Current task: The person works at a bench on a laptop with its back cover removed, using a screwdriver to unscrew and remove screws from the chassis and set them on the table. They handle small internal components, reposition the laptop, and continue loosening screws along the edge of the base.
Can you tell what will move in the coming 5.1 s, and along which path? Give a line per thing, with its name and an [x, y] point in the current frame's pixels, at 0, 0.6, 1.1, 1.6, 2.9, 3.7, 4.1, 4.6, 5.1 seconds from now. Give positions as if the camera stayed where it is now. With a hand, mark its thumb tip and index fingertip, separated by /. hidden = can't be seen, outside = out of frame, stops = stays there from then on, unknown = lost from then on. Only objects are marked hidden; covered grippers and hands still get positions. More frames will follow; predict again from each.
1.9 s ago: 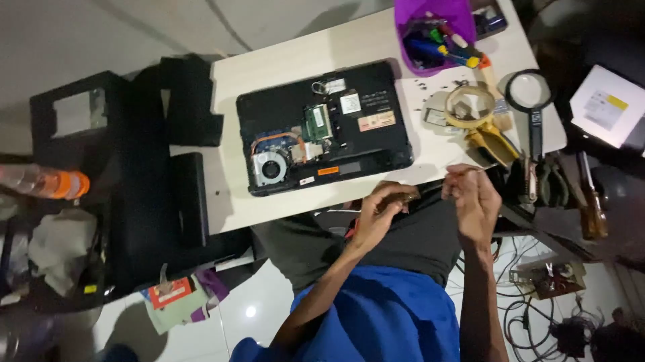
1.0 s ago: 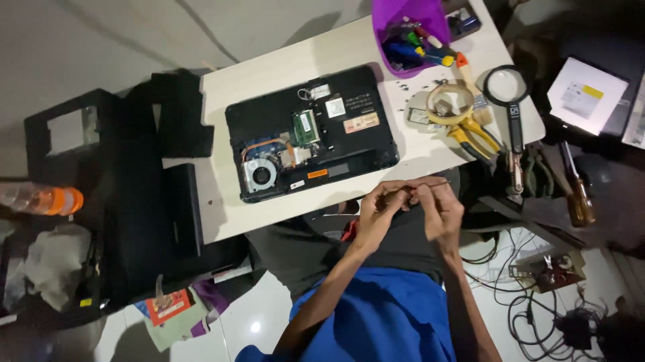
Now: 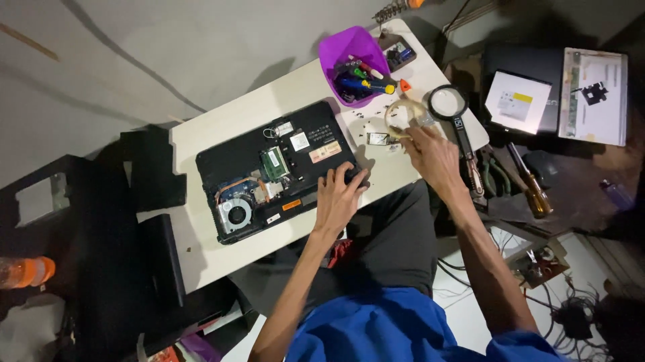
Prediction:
amber-handled thin screwdriver: hidden hidden hidden [371, 177] [381, 166] [394, 152] [401, 148] stops
roll of tan tape: [406, 118] [436, 114] stops
left hand: [367, 183]/[366, 169] [360, 164]/[356, 153] [360, 171]/[358, 161] [342, 164]/[344, 164] [354, 170]/[354, 174] [368, 184]/[372, 179] [358, 146]/[355, 148] [366, 124]/[366, 120] [368, 120]/[367, 120]
right hand: [403, 141]/[407, 134] [429, 136]/[436, 127] [377, 166]/[366, 142] [360, 176]/[358, 172] [365, 166]/[362, 166] [389, 146]/[384, 160] [404, 137]/[393, 155] stops

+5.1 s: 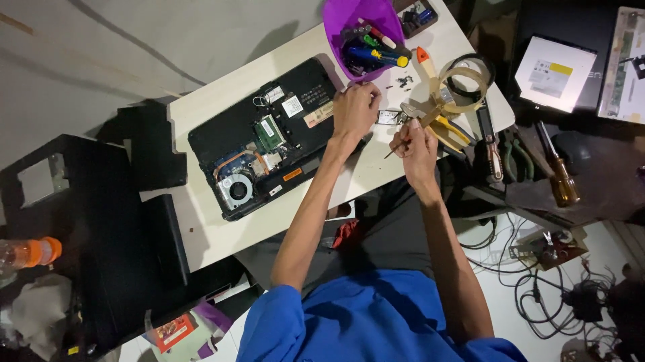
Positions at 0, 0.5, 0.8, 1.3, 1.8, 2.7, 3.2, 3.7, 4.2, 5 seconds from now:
amber-handled thin screwdriver: [415, 130] [408, 129] [389, 149] [381, 166] [378, 167] [366, 170] [364, 171] [365, 170] [362, 160] [329, 130]
tiny black screw: hidden [327, 159] [339, 164] [338, 170] [338, 171] [329, 168] [327, 168] [329, 167] [326, 167] hidden
left hand: [379, 98]/[379, 97] [326, 162]/[327, 162] [338, 170]/[338, 168] [337, 173]/[341, 172] [336, 171]/[338, 170] [321, 167]/[326, 168] [321, 167]/[327, 168] [324, 168]/[329, 168] [325, 166]/[331, 170] [325, 155]/[330, 150]
right hand: [417, 119]/[406, 137] [403, 121]/[395, 127] [384, 146]/[391, 140] [372, 163]/[378, 162] [373, 164]/[377, 162] [361, 168]/[366, 167] [356, 169]/[362, 169] [358, 168]/[361, 168] [349, 163]/[351, 162] [318, 142]/[327, 131]

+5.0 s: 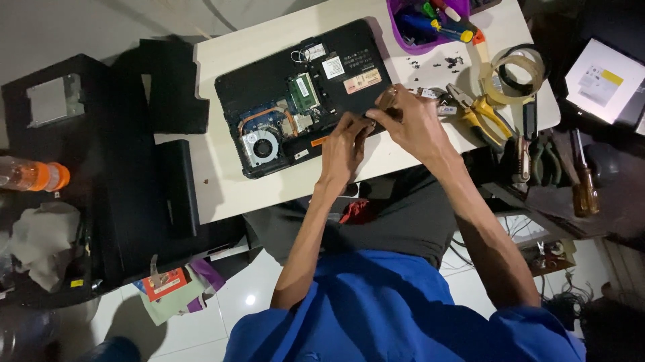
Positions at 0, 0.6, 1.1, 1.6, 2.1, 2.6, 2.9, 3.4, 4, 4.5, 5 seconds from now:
left hand: [367, 130]/[372, 126] [357, 136]/[374, 126] [355, 136]/[372, 127] [356, 134]/[374, 125] [359, 133]/[375, 127] [372, 126]/[372, 122] [373, 126]/[372, 128] [378, 126]/[371, 122] [372, 129]/[374, 128] stops
right hand: [370, 114]/[382, 103] [367, 115]/[378, 106] [369, 119]/[376, 110] [368, 115]/[376, 101] [367, 118]/[377, 106] [362, 118]/[381, 104] [361, 117]/[370, 89] [367, 110]/[366, 100] [368, 112]/[367, 93] [380, 112]/[376, 96] [370, 116]/[369, 99]

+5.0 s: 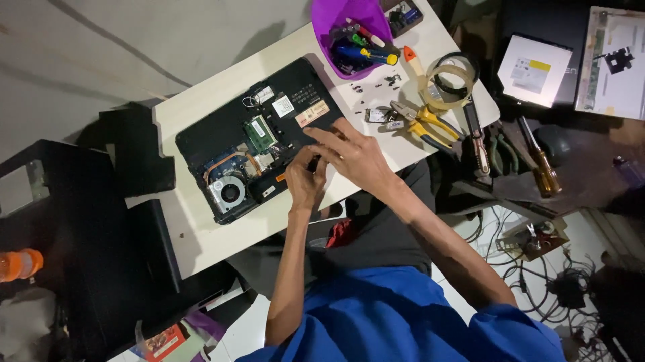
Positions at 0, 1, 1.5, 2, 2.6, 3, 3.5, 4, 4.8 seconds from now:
amber-handled thin screwdriver: hidden hidden hidden hidden hidden hidden hidden [324, 141] [384, 141]
left hand: [324, 155]/[323, 157] [326, 157]/[328, 156] [328, 158]/[328, 154] [329, 159]/[327, 154] [329, 158]/[329, 155] [329, 155]/[329, 153] [329, 157]/[327, 155] [330, 169]/[324, 153] [334, 165]/[337, 153]
right hand: [313, 144]/[308, 130] [319, 146]/[304, 131] [319, 147]/[304, 133] [317, 145]/[306, 131] [314, 147]/[303, 129] [315, 145]/[308, 127] [318, 149]/[305, 129] [328, 147]/[304, 124] [380, 139]/[389, 108]

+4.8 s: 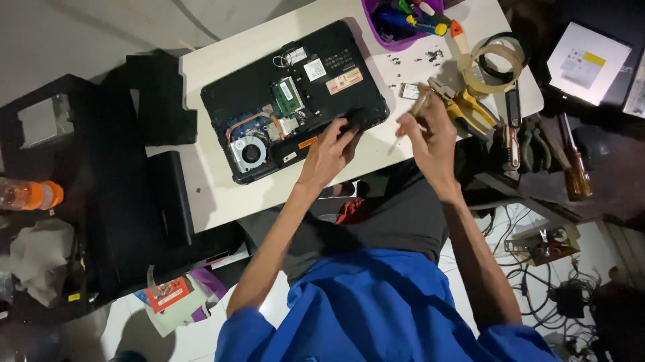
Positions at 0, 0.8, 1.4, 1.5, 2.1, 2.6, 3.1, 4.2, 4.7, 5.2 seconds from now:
amber-handled thin screwdriver: [411, 118] [419, 132] [440, 70] [439, 73] [445, 66] [452, 61] [452, 59] [449, 62] [444, 65] [443, 64]
left hand: [352, 139]/[358, 128] [351, 144]/[356, 135] [338, 161]/[339, 158] [338, 162]/[340, 157] [335, 164]/[336, 157] stops
right hand: [408, 115]/[423, 82] [411, 137]/[411, 123] [448, 78]/[439, 66] [449, 80]/[438, 70] [452, 63]/[437, 62] [464, 56]/[447, 56] [464, 56]/[444, 60] [457, 60]/[440, 59] [449, 63]/[432, 67] [449, 62]/[432, 66]

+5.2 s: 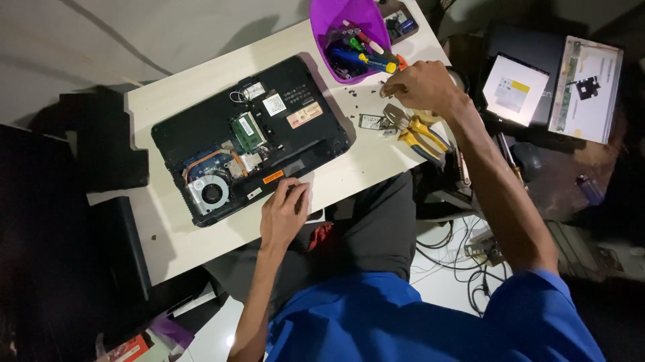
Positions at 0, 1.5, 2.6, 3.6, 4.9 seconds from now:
amber-handled thin screwdriver: [397, 88] [400, 86] [335, 200] [346, 190] [335, 189]
tiny black screw: hidden [388, 88] [321, 194] [312, 204] [300, 190]
left hand: [304, 193]/[305, 186] [303, 192]/[304, 187] [320, 197]/[324, 199] [309, 198]/[309, 199] [292, 192]/[294, 192]
right hand: [403, 87]/[388, 91] [395, 90]/[395, 86] [328, 193]/[324, 188] [358, 182]/[347, 176] [333, 189]/[333, 184]

